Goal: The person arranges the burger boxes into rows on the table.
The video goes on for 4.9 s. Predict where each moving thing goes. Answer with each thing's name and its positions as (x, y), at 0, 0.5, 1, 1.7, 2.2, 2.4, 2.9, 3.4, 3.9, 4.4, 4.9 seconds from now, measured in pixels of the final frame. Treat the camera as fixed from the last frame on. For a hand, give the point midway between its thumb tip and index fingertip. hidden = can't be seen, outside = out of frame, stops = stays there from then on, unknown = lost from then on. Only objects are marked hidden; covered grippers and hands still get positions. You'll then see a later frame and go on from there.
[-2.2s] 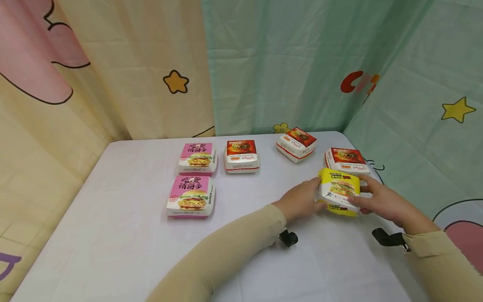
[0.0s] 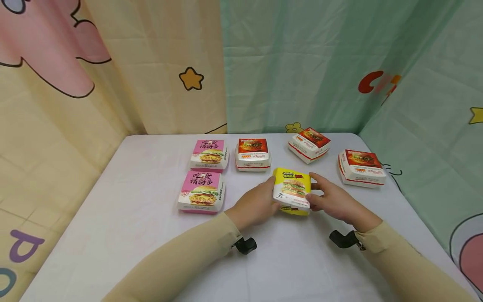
yellow burger box: (292, 190) (280, 191) (271, 192) (264, 193) (263, 193) (262, 193) (261, 192) stops
left hand: (277, 191) (267, 190) (256, 190) (250, 192) (250, 192) (249, 193) (247, 194) stops
right hand: (306, 185) (294, 185) (284, 188) (275, 190) (274, 189) (274, 189) (271, 190) stops

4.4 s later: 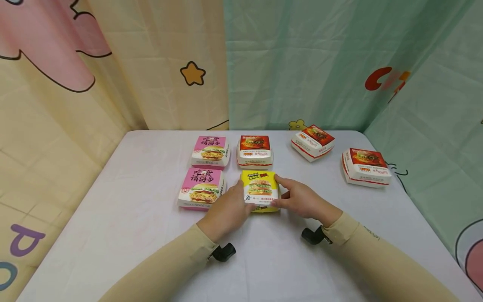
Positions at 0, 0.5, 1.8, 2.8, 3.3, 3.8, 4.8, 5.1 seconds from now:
right hand: (271, 190) (271, 191) (270, 192) (270, 191) (269, 189) (270, 188) (288, 177) (302, 172)

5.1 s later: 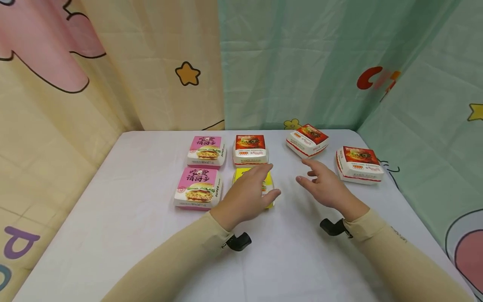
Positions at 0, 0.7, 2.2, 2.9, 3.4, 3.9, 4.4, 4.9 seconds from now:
left hand: (275, 180) (304, 169) (294, 141) (295, 143) (294, 142) (297, 146) stops
right hand: (297, 170) (319, 159) (312, 145) (311, 150) stops

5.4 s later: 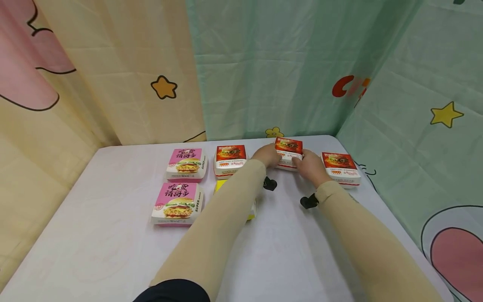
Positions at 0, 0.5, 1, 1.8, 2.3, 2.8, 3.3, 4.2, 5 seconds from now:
red and white burger box: (288, 153) (288, 153) (288, 153) (288, 153) (283, 155) (280, 156) (277, 157) (274, 158) (273, 158)
left hand: (278, 153) (278, 150) (278, 151) (277, 151) (273, 153) (269, 155) (265, 155) stops
right hand: (297, 155) (296, 154) (296, 154) (295, 155) (292, 156) (288, 157) (286, 157) stops

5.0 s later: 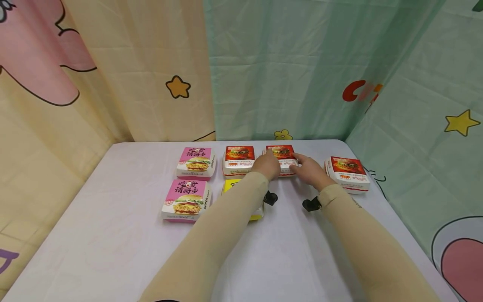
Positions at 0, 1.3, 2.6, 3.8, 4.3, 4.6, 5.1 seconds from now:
left hand: (272, 160) (272, 160) (271, 160) (271, 160) (268, 144) (269, 140) (300, 153)
right hand: (291, 160) (290, 160) (291, 160) (292, 159) (295, 157) (302, 153) (343, 157)

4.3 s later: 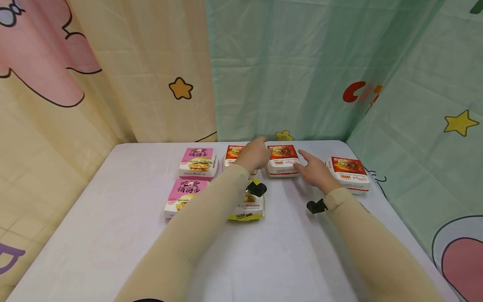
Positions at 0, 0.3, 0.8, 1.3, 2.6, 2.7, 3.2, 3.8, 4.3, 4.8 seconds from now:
red and white burger box: (349, 174) (349, 174) (349, 174) (349, 174) (341, 179) (341, 180) (341, 179) (341, 179) (341, 180) (339, 183)
left hand: (269, 144) (270, 140) (300, 153) (328, 176) (332, 179) (333, 179) (333, 180) (333, 180) (332, 181) (329, 182)
right hand: (295, 157) (303, 153) (344, 157) (358, 168) (352, 179) (352, 179) (352, 179) (352, 179) (351, 180) (348, 183)

